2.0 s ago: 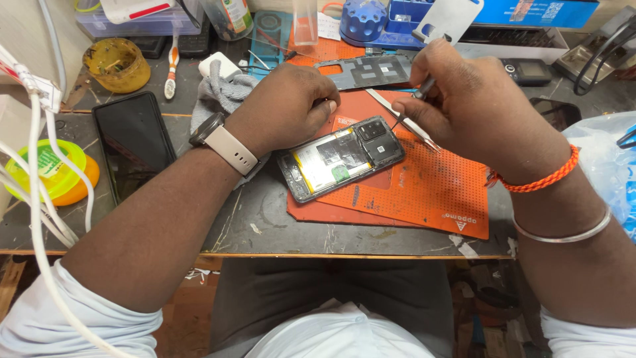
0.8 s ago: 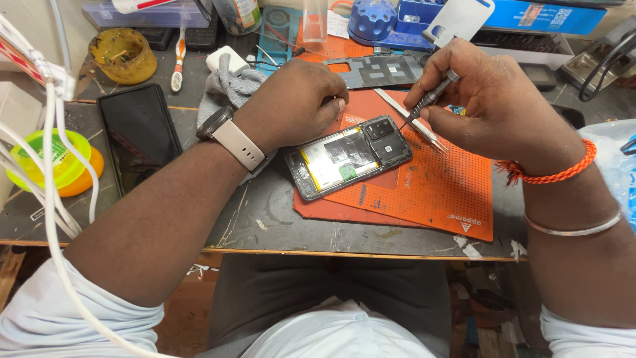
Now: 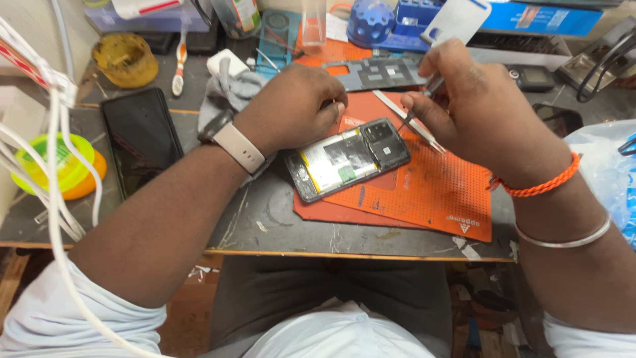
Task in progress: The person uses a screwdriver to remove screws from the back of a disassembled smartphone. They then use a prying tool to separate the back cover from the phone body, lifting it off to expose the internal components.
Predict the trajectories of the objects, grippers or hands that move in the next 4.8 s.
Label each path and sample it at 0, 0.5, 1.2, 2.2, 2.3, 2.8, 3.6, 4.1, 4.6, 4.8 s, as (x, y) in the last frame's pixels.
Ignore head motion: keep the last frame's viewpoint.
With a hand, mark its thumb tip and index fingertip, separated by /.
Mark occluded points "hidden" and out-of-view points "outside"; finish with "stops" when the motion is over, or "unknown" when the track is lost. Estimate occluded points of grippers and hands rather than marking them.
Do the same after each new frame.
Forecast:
opened smartphone with exposed battery: (347, 160) (347, 160) (347, 160) (353, 153) (356, 153) (327, 49) (311, 58) (314, 65) stops
silver precision screwdriver: (421, 98) (416, 104) (422, 107) (446, 67) (458, 63) (466, 52) (391, 110) (380, 110) (375, 112) (370, 115)
left hand: (339, 107)/(338, 105) (340, 108)/(339, 105) (337, 108)/(336, 107) (349, 185)/(327, 125) (359, 169)/(337, 134) (317, 39)/(341, 35) (288, 10)/(338, 32) (281, 12)/(326, 29) (273, 10)/(314, 27) (274, 6)/(311, 25)
right hand: (408, 113)/(424, 80) (399, 120)/(413, 82) (415, 123)/(416, 92) (438, 66)/(464, 50) (454, 58)/(480, 46) (462, 55)/(495, 50) (382, 122)/(402, 99) (373, 126)/(388, 104) (370, 119)/(375, 92) (371, 122)/(375, 93)

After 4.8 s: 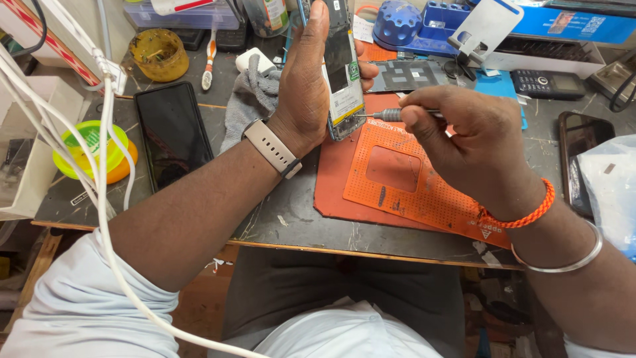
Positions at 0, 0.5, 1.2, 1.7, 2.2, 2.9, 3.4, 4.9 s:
opened smartphone with exposed battery: (340, 65) (340, 63) (345, 75) (341, 73) (334, 68) (333, 66) (347, 76) (346, 78)
silver precision screwdriver: (399, 115) (418, 106) (412, 121) (404, 129) (400, 125) (390, 121) (407, 111) (394, 129)
left hand: (311, 5)/(344, 25) (311, 1)/(350, 31) (331, 18)/(368, 52) (318, 11)/(361, 48) (304, 9)/(348, 42) (303, 3)/(338, 34) (337, 18)/(369, 50) (326, 12)/(364, 50)
right hand: (400, 122)/(407, 93) (424, 110)/(429, 102) (414, 120)/(421, 109) (406, 134)/(410, 124) (398, 138)/(396, 109) (401, 125)/(403, 118) (413, 117)/(412, 113) (394, 137)/(401, 128)

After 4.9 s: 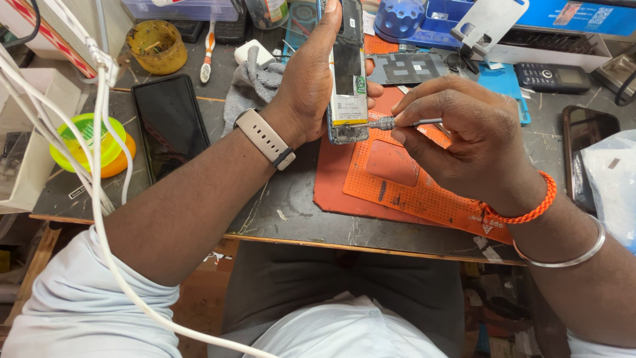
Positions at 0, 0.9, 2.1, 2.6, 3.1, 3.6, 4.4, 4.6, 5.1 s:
silver precision screwdriver: (396, 122) (395, 119) (398, 118) (398, 119) (412, 110) (427, 105) (431, 108) (425, 116) (417, 120)
left hand: (326, 1)/(365, 41) outside/(350, 19) outside/(357, 32) outside/(351, 23) outside/(350, 24) outside/(379, 33) (345, 0)/(375, 43) outside/(372, 35) outside/(366, 25)
right hand: (395, 131)/(403, 120) (394, 132)/(395, 103) (400, 126)/(408, 114) (394, 138)/(399, 115) (411, 123)/(414, 113) (427, 111)/(428, 107) (431, 112)/(436, 107) (426, 122)/(433, 117) (419, 130)/(422, 119)

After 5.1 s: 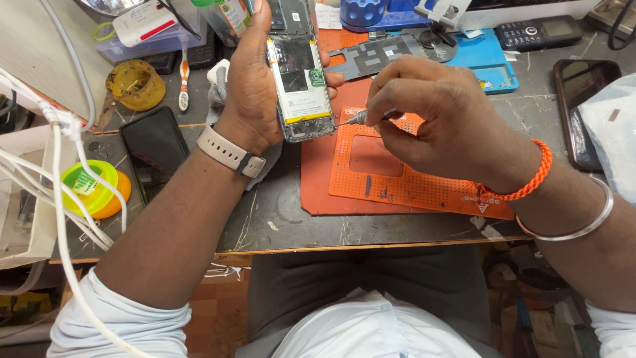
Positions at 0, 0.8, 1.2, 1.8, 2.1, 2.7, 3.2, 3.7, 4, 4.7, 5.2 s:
opened smartphone with exposed battery: (297, 66) (289, 63) (288, 61) (287, 59) (293, 61) (295, 64) (293, 65) (292, 63) (289, 61) (308, 73) (301, 75)
silver precision screwdriver: (373, 116) (371, 103) (360, 108) (365, 102) (380, 92) (366, 109) (365, 112) (351, 115) (352, 111) (384, 94) (374, 113)
left hand: (253, 5)/(310, 29) outside/(303, 25) outside/(300, 24) outside/(299, 23) outside/(303, 27) (244, 1)/(305, 25) (241, 3)/(303, 29) outside/(300, 26) (240, 4)/(300, 22) (266, 7)/(326, 43) (260, 10)/(318, 38)
right hand: (378, 125)/(376, 115) (367, 114)/(367, 81) (372, 113)/(362, 86) (373, 108)/(371, 98) (389, 97)/(383, 93) (368, 113)/(368, 106) (369, 118)/(358, 93) (358, 122)/(358, 85) (353, 119)/(357, 80) (392, 99)/(386, 96) (379, 114)/(382, 110)

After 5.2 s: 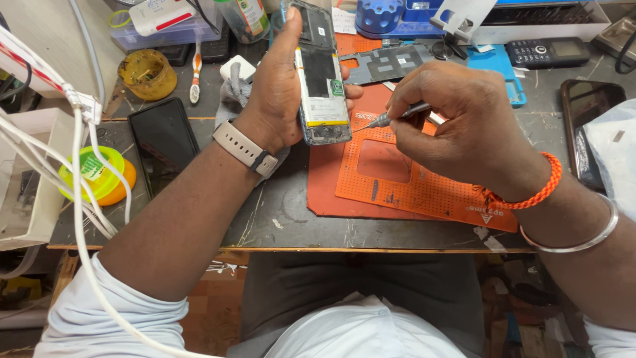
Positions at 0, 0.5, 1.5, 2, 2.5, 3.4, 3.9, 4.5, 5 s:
opened smartphone with exposed battery: (320, 75) (319, 73) (322, 64) (332, 71) (337, 77) (330, 61) (342, 73) (355, 93) (353, 104)
left hand: (286, 9)/(339, 40) (282, 5)/(337, 46) (272, 9)/(335, 26) (290, 22)/(343, 29) (301, 28)/(343, 34) outside/(359, 19) (287, 3)/(378, 26) (321, 29)/(384, 64) (338, 44)/(382, 83)
right hand: (396, 118)/(400, 113) (395, 118)/(398, 115) (381, 117)/(394, 99) (371, 117)/(380, 99) (366, 115)/(377, 90) (404, 68)/(405, 65) (403, 56)/(417, 36) (394, 74)/(403, 67) (393, 96)/(393, 87)

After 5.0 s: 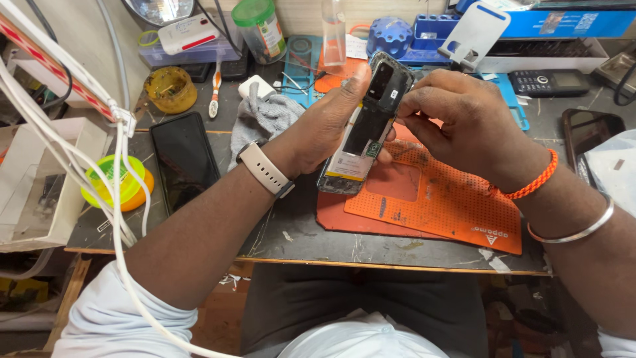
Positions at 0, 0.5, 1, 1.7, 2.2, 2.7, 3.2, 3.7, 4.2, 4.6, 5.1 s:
opened smartphone with exposed battery: (367, 124) (361, 124) (372, 129) (365, 120) (362, 132) (365, 142) (331, 86) (364, 112) (359, 108) (342, 99) (347, 102)
left hand: (356, 71)/(394, 106) (354, 65)/(389, 110) (358, 68)/(398, 110) (342, 55)/(392, 90) (357, 65)/(394, 109) (375, 75)/(401, 122) (301, 23)/(355, 56) (333, 45)/(391, 74) (325, 44)/(386, 80) (295, 43)/(360, 62) (314, 46)/(371, 68)
right hand: (404, 118)/(404, 110) (398, 113)/(395, 107) (413, 120)/(422, 119) (406, 101)/(407, 90) (404, 124)/(402, 116) (403, 142)/(418, 138) (406, 151)/(409, 152) (423, 96)/(432, 110) (404, 88)/(424, 115) (393, 104)/(396, 104) (376, 154)/(380, 97)

